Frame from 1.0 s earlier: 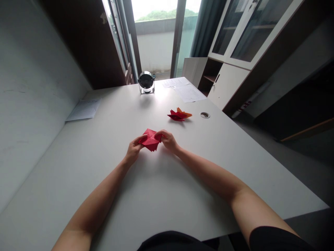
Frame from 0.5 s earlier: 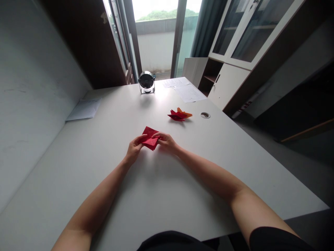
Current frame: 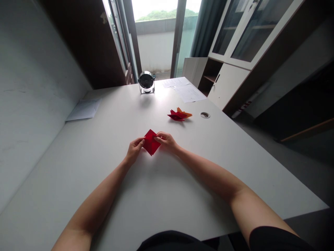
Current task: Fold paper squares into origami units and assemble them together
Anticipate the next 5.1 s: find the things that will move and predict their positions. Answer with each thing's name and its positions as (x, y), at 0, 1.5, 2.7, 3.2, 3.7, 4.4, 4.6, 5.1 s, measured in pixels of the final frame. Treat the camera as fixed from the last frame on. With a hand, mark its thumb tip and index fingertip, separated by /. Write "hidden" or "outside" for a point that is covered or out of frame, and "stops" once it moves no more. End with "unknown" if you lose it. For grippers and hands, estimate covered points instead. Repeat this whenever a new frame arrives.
folded red origami paper: (151, 142) (152, 156) (148, 135) (150, 138) (148, 138) (152, 140) (152, 142) (151, 144)
left hand: (144, 141)/(147, 138) (148, 144)/(148, 146) (138, 137)/(138, 138) (143, 139)/(142, 135) (145, 140)/(145, 134) (146, 143)/(147, 139) (148, 144)/(149, 142) (149, 147)/(151, 146)
right hand: (155, 138)/(156, 140) (151, 145)/(154, 149) (157, 136)/(155, 135) (154, 140)/(151, 140) (154, 140)/(153, 141) unknown

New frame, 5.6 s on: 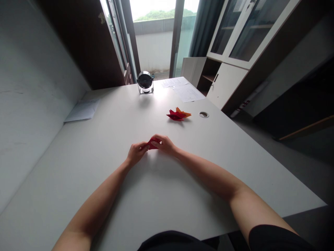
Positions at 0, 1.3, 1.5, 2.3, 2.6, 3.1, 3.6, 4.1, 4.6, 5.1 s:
folded red origami paper: (152, 144) (147, 152) (147, 151) (150, 148) (151, 148) (150, 146) (151, 148) (149, 143) (149, 142) (153, 144)
left hand: (149, 147)/(151, 146) (148, 145)/(149, 146) (147, 143)/(148, 145) (146, 143)/(147, 146) (147, 143)/(147, 146) (146, 142)/(145, 145) (147, 143)/(147, 146) (144, 140)/(145, 142) (143, 140)/(145, 142) (147, 143)/(148, 142)
right hand: (152, 143)/(151, 142) (151, 147)/(154, 150) (151, 146)/(155, 148) (154, 139)/(156, 142) (157, 134)/(160, 144) (153, 141)/(154, 146) (156, 135)/(161, 143) (155, 139)/(156, 144) (153, 143)/(152, 144) (156, 144)/(156, 142)

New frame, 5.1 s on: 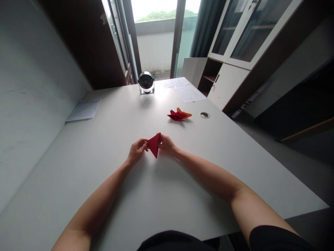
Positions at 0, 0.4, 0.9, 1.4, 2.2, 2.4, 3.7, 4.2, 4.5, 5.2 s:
right hand: (157, 144)/(157, 143) (157, 146)/(156, 144) (158, 147)/(154, 146) (157, 144)/(151, 145) (155, 143)/(153, 145) (156, 143)/(153, 143) (156, 138)/(156, 138) (155, 139)/(155, 141) (155, 139)/(153, 138) (154, 141)/(151, 142)

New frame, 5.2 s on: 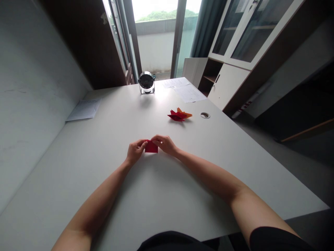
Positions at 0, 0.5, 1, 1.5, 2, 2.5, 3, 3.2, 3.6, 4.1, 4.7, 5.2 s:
folded red origami paper: (151, 146) (153, 147) (151, 145) (153, 145) (155, 147) (153, 142) (151, 139) (151, 140) (150, 140) (150, 140) (149, 147) (147, 142)

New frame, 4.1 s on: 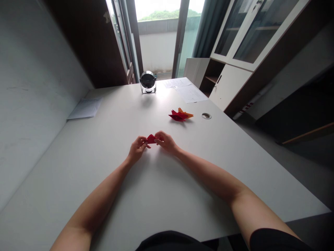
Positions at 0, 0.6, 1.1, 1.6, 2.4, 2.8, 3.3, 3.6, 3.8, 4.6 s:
folded red origami paper: (151, 139) (150, 146) (148, 141) (151, 141) (154, 142) (154, 143) (153, 141) (152, 140) (151, 139) (151, 142)

